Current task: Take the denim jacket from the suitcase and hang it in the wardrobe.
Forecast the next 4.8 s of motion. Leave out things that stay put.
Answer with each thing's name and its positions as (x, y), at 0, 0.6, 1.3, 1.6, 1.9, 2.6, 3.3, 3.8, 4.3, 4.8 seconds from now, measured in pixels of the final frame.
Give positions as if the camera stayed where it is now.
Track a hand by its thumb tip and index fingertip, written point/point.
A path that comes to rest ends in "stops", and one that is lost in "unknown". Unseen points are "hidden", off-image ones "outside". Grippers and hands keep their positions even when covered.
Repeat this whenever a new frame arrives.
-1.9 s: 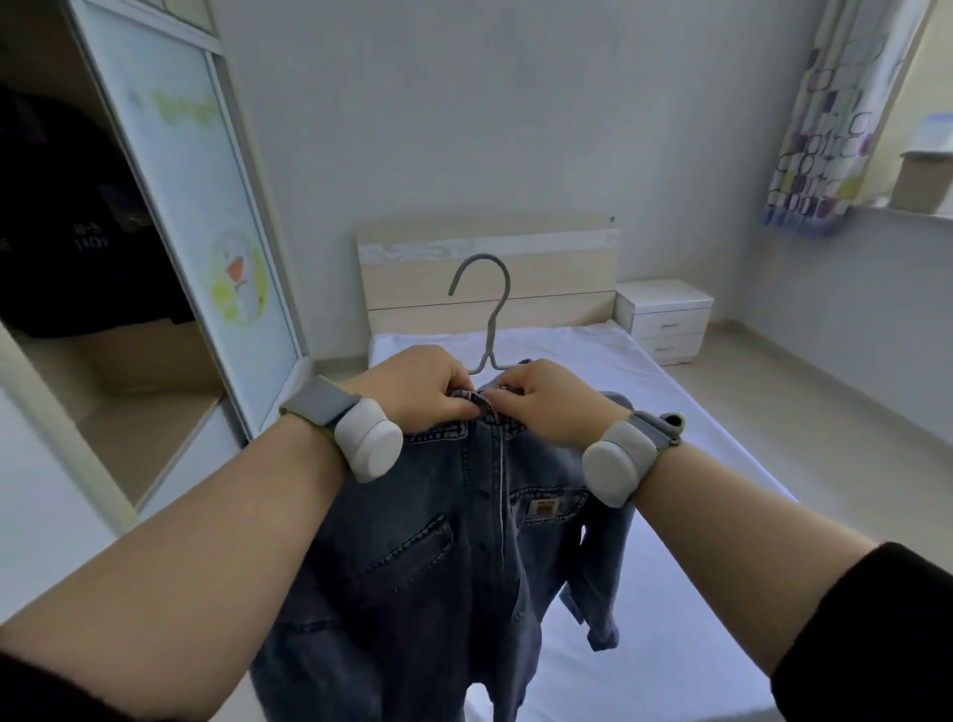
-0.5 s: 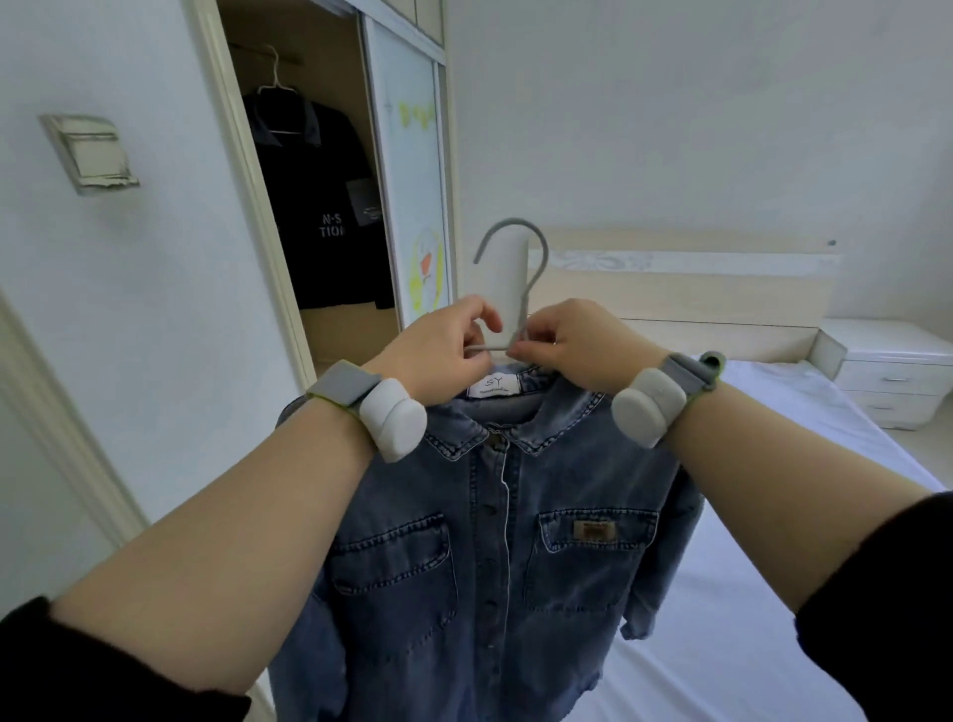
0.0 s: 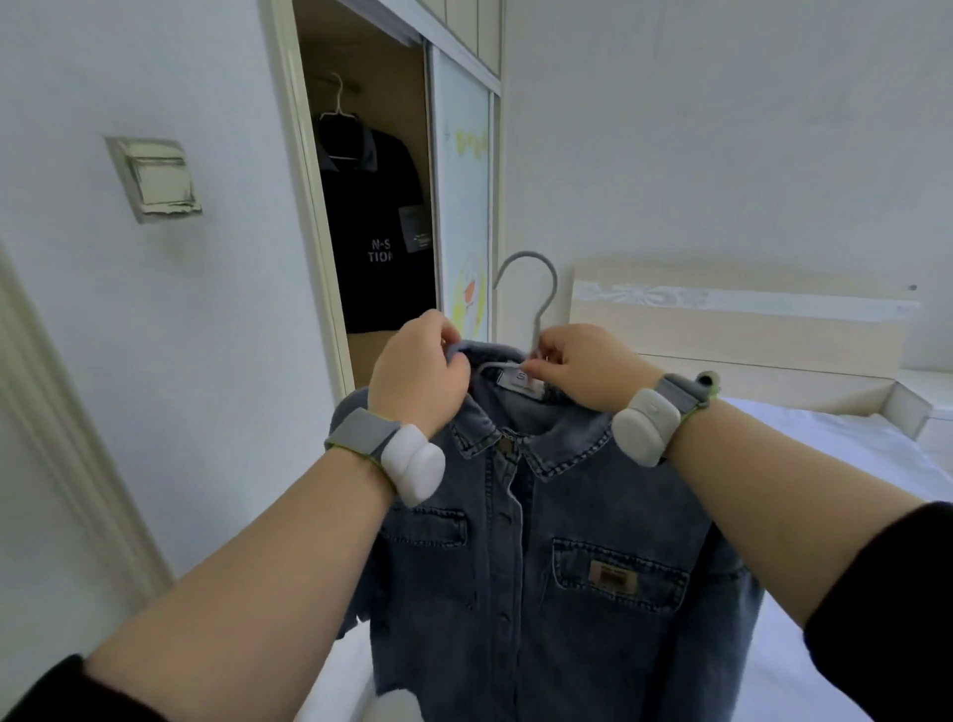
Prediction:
blue denim jacket: (543, 551) (535, 433) (440, 378) (445, 362) (459, 334) (413, 265) (398, 201) (388, 178) (389, 190) (387, 159)
white clothes hanger: (533, 354) (493, 284) (429, 247) (434, 237) (446, 228) (384, 194) (341, 138) (331, 93) (326, 109) (326, 109)
left hand: (450, 347)/(452, 339) (482, 298)/(483, 304) (437, 255)/(440, 256) (441, 248)/(445, 248) (442, 235)/(445, 235) (375, 198)/(376, 198) (342, 144)/(333, 137) (349, 144)/(331, 120) (348, 166)/(332, 151) (331, 153)/(323, 141)
right hand: (520, 356)/(542, 366) (483, 295)/(501, 303) (499, 286)/(509, 297) (502, 274)/(512, 298) (501, 272)/(505, 287) (434, 217)/(433, 214) (399, 161)/(411, 167) (372, 121)/(382, 131) (371, 141)/(373, 136) (329, 148)/(319, 141)

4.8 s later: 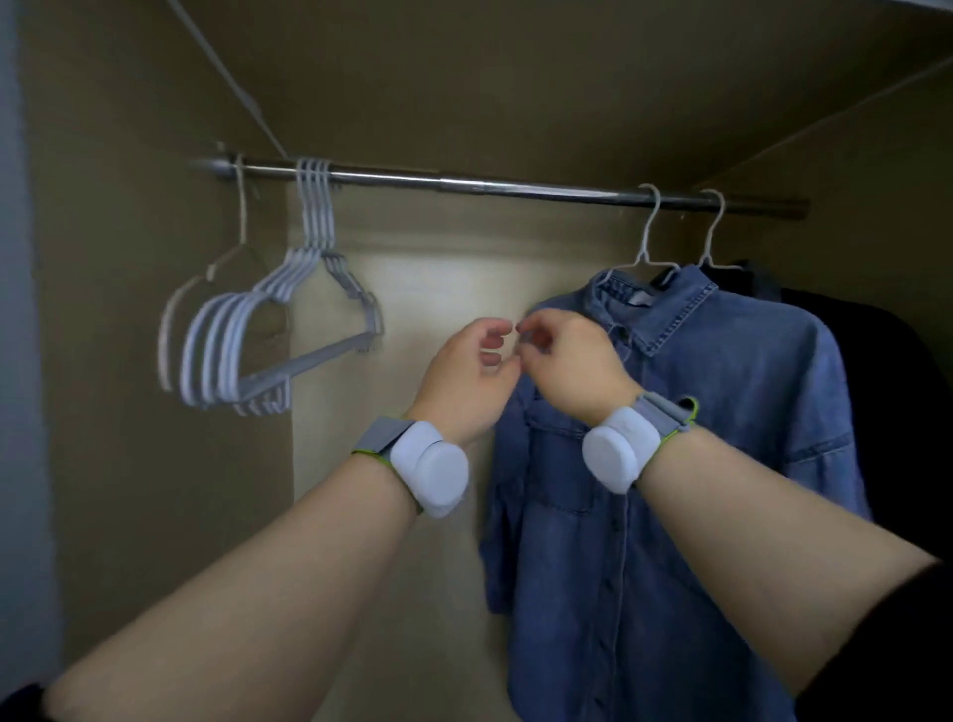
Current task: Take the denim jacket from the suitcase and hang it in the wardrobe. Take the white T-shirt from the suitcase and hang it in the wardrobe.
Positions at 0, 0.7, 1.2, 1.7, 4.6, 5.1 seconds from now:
bunch of white hangers: (283, 305) (336, 276) (334, 274) (322, 276) hidden hidden
left hand: (513, 356)/(513, 326) (179, 346)/(146, 266) (213, 361)/(185, 291) (170, 372)/(156, 313) unknown
right hand: (526, 342)/(517, 325) (201, 301)/(225, 323) (198, 321)/(199, 329) (195, 318)/(184, 334) unknown

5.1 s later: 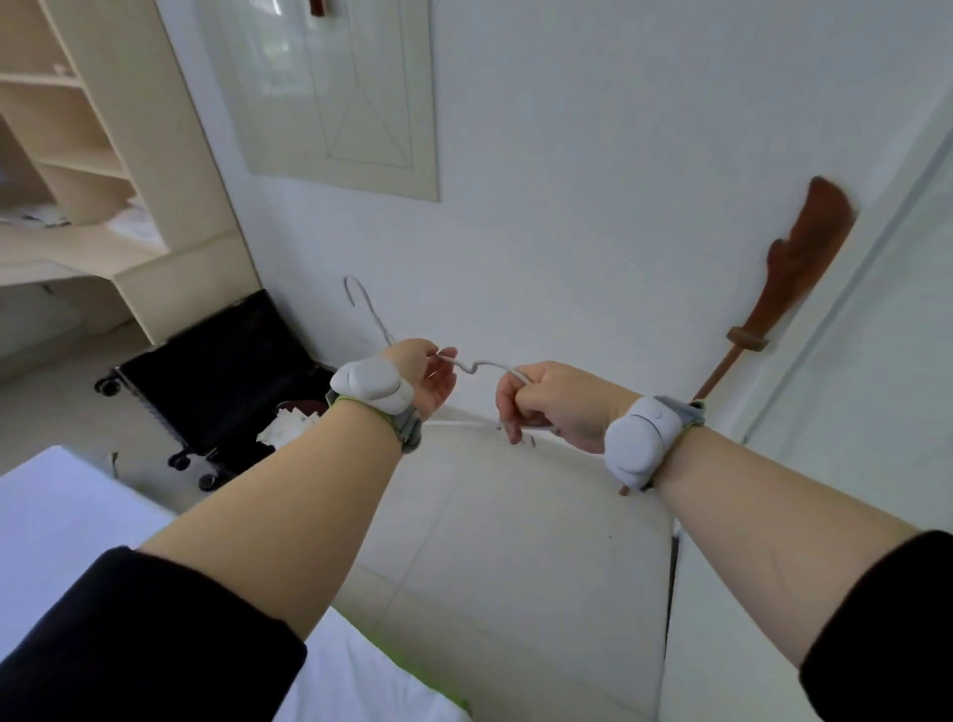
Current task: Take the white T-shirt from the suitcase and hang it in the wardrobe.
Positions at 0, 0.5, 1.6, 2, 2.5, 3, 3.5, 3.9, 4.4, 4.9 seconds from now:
white clothes hanger: (439, 372) (402, 303) (346, 285) (299, 280) (281, 327) (291, 381) (294, 378) (258, 325) (205, 226) (186, 178)
white T-shirt: (286, 427) (286, 427) (286, 427) (286, 427) (286, 427) (297, 425) (295, 416) (258, 352) (210, 250) (197, 216)
left hand: (434, 356)/(449, 354) (390, 294)/(405, 289) (340, 281)/(344, 284) (272, 310)/(276, 309) (267, 370)/(270, 374) (291, 430)/(276, 444) (294, 416)/(292, 420) (263, 344)/(254, 350) (211, 235)/(203, 238) (153, 191)/(166, 199)
right hand: (530, 414)/(506, 417) (492, 317)/(484, 325) (338, 281)/(349, 290) (301, 278)/(312, 274) (281, 321)/(288, 328) (291, 377)/(290, 382) (293, 375)/(293, 379) (255, 326)/(263, 328) (209, 236)/(203, 232) (199, 190)/(197, 184)

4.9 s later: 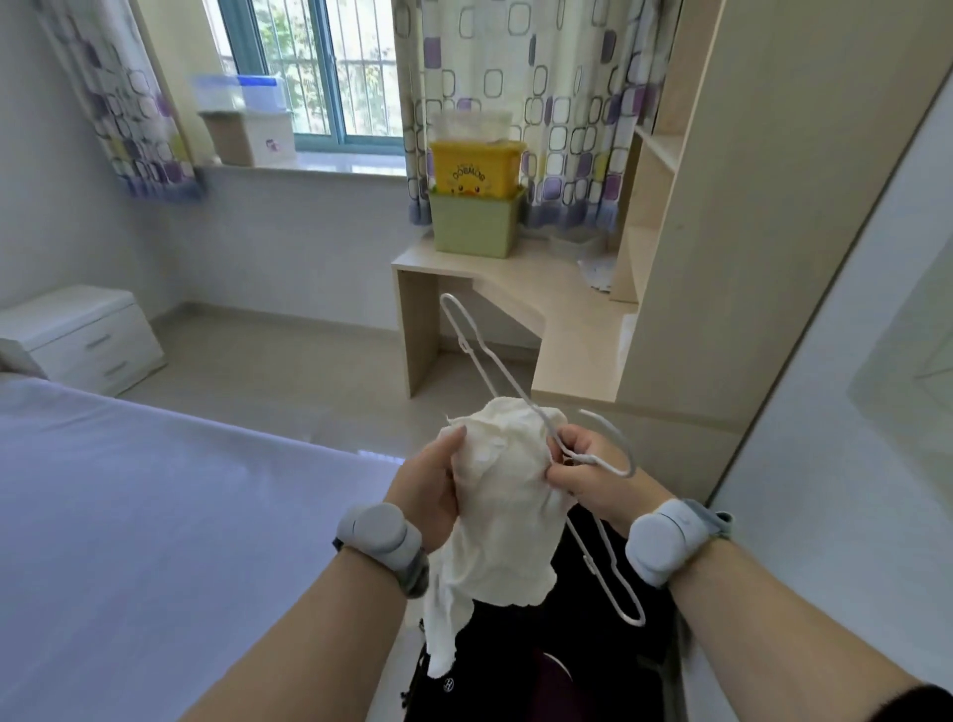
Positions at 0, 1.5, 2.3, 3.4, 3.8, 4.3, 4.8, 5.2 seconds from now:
white clothes hanger: (548, 439) (335, 412) (295, 434) (368, 440) (384, 468) (327, 499) (307, 503) (293, 501)
white T-shirt: (499, 514) (263, 636) (197, 629) (261, 659) (263, 637) (179, 649) (180, 606) (229, 634)
left hand: (469, 425)/(494, 440) (277, 461)/(305, 449) (258, 437)/(285, 436) (289, 470)/(293, 463) (270, 446)/(281, 456) (171, 419)/(161, 433) (246, 412)/(254, 431) (280, 423)/(265, 464)
right hand: (547, 476)/(551, 467) (310, 415)/(331, 427) (286, 452)/(287, 456) (359, 437)/(362, 443) (363, 466)/(370, 475) (332, 458)/(320, 490) (314, 478)/(307, 508) (295, 479)/(294, 503)

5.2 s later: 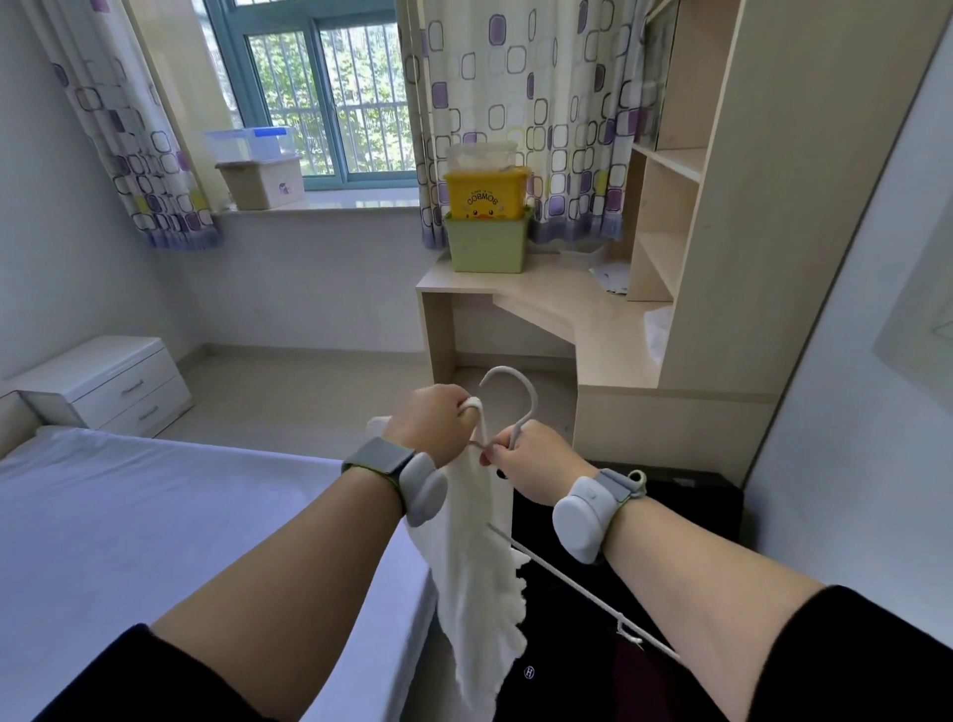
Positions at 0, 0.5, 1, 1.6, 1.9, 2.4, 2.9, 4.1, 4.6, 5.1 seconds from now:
white clothes hanger: (488, 459) (532, 438) (519, 465) (512, 487) (476, 487) (392, 460) (358, 460) (369, 481) outside hidden
white T-shirt: (469, 558) (486, 543) (478, 565) (536, 636) (547, 629) (505, 606) (497, 601) (505, 677) outside hidden
left hand: (463, 402)/(460, 433) (521, 381)/(502, 429) (482, 410)/(474, 442) (478, 445)/(468, 476) (446, 454)/(408, 493) (379, 423)/(343, 502) (333, 450)/(321, 495) (329, 500)/(318, 566) outside unknown
right hand: (492, 440)/(485, 462) (517, 432)/(502, 435) (512, 480)/(482, 472) (490, 542)/(502, 546) (532, 488)/(518, 504) (584, 447)/(585, 451) (586, 434)/(581, 439) (447, 438)/(437, 439) outside unknown

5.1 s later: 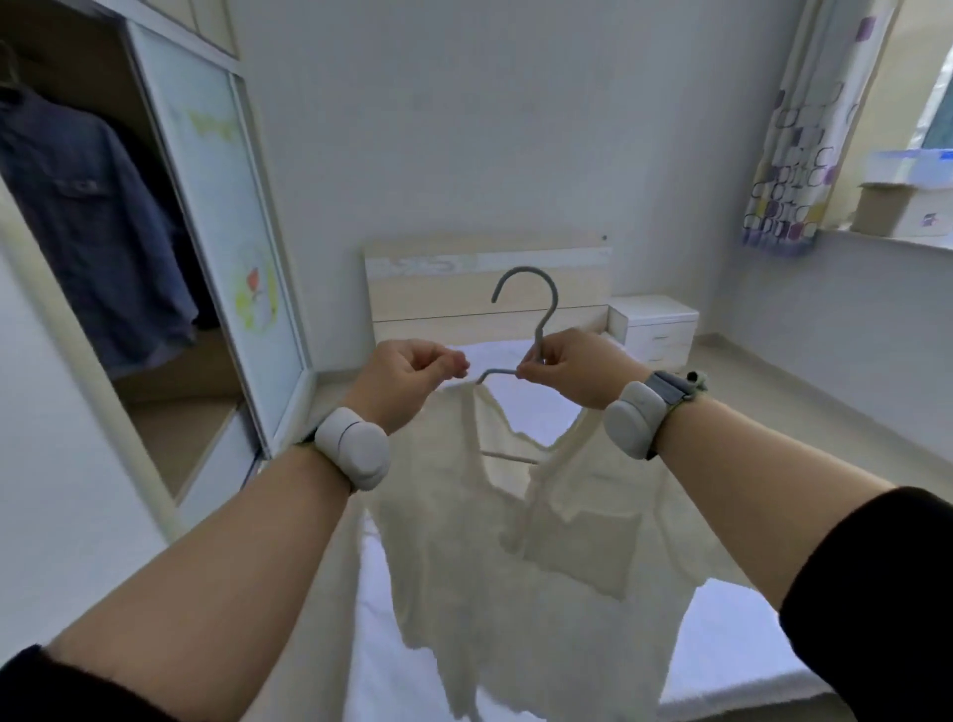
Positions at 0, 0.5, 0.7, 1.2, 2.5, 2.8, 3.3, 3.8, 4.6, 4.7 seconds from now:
white clothes hanger: (529, 372) (350, 345) (333, 341) (286, 303) (191, 271) (211, 246) (190, 226) (170, 205) (68, 149) (56, 142)
white T-shirt: (536, 558) (359, 511) (338, 490) (313, 418) (179, 360) (216, 328) (218, 299) (196, 273) (139, 230) (133, 225)
left hand: (457, 354)/(465, 364) (236, 401)/(242, 411) (181, 373)/(193, 379) (155, 366)/(136, 389) (166, 271)/(170, 276) (191, 246)/(194, 251) (170, 226)/(179, 223) (153, 206)/(159, 203) (55, 153)/(51, 155) (44, 149)/(26, 143)
right hand: (517, 361)/(524, 373) (342, 331)/(367, 343) (324, 327)/(338, 344) (277, 294)/(284, 307) (223, 277)/(239, 293) (265, 257)/(273, 269) (268, 229)/(277, 241) (231, 213)/(241, 224) (140, 167)/(142, 170) (128, 160)/(132, 165)

